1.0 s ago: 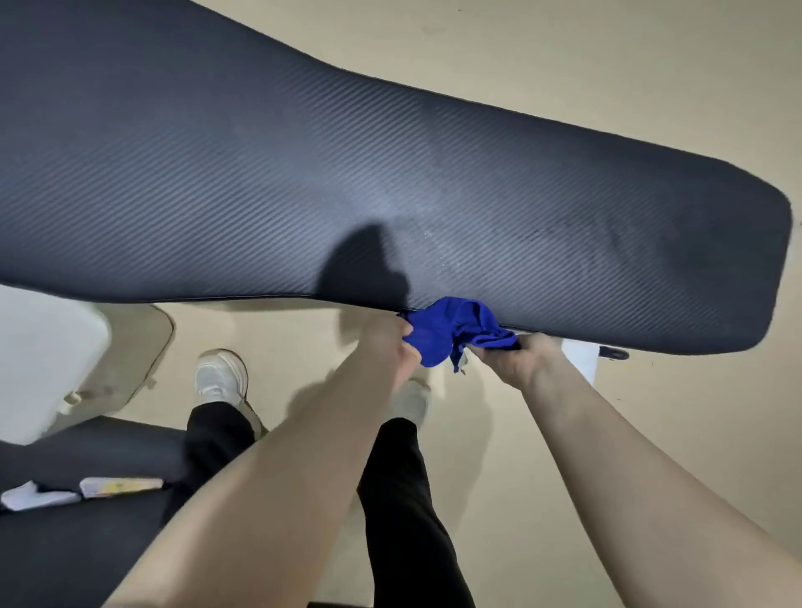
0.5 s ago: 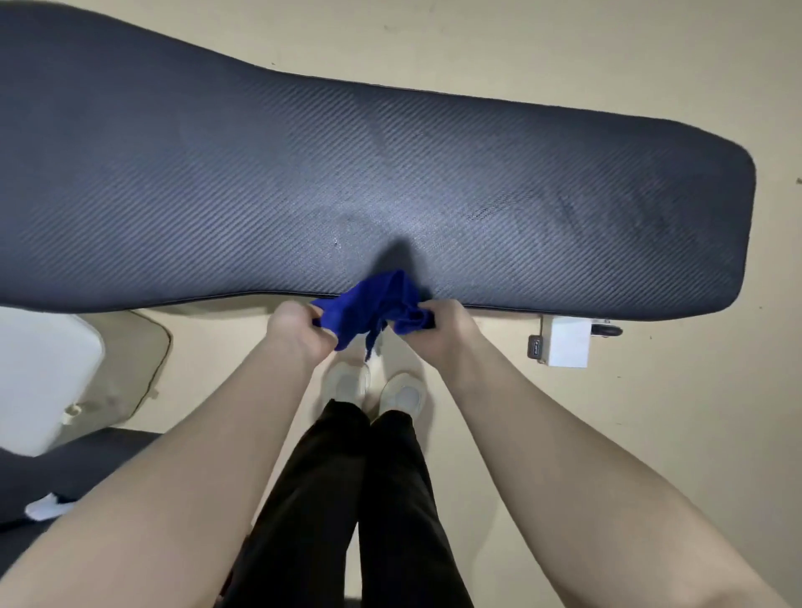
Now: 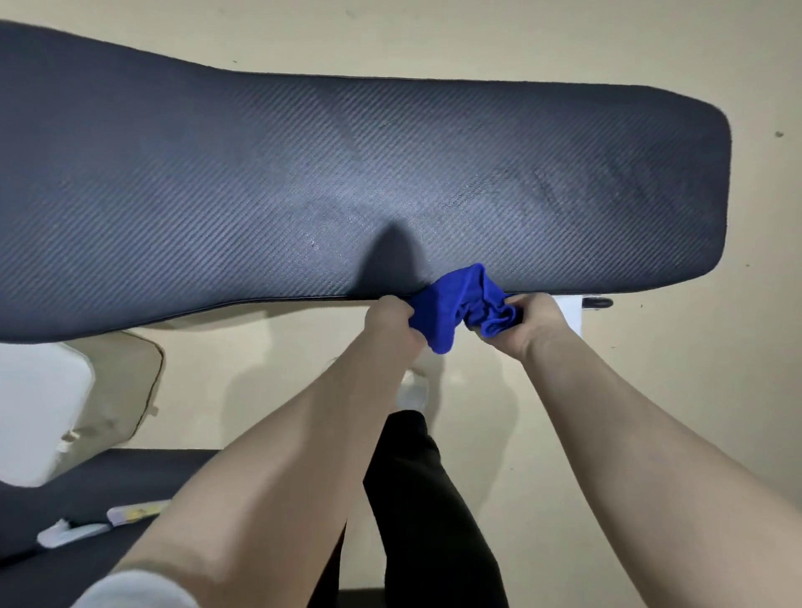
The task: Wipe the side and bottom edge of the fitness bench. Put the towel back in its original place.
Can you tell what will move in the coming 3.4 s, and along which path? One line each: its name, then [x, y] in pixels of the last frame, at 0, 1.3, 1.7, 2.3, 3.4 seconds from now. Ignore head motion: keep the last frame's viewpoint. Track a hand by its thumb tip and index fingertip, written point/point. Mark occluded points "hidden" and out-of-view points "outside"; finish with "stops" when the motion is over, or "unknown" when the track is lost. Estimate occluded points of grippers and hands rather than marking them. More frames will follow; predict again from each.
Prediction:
blue towel: [461, 305] [704, 286] [794, 279] [393, 368] outside
left hand: [409, 322]/[423, 304] [668, 316]/[678, 300] [693, 324]/[722, 308] [347, 388]/[348, 374] outside
right hand: [500, 319]/[495, 298] [744, 265]/[732, 243] outside [447, 330]/[449, 327] outside

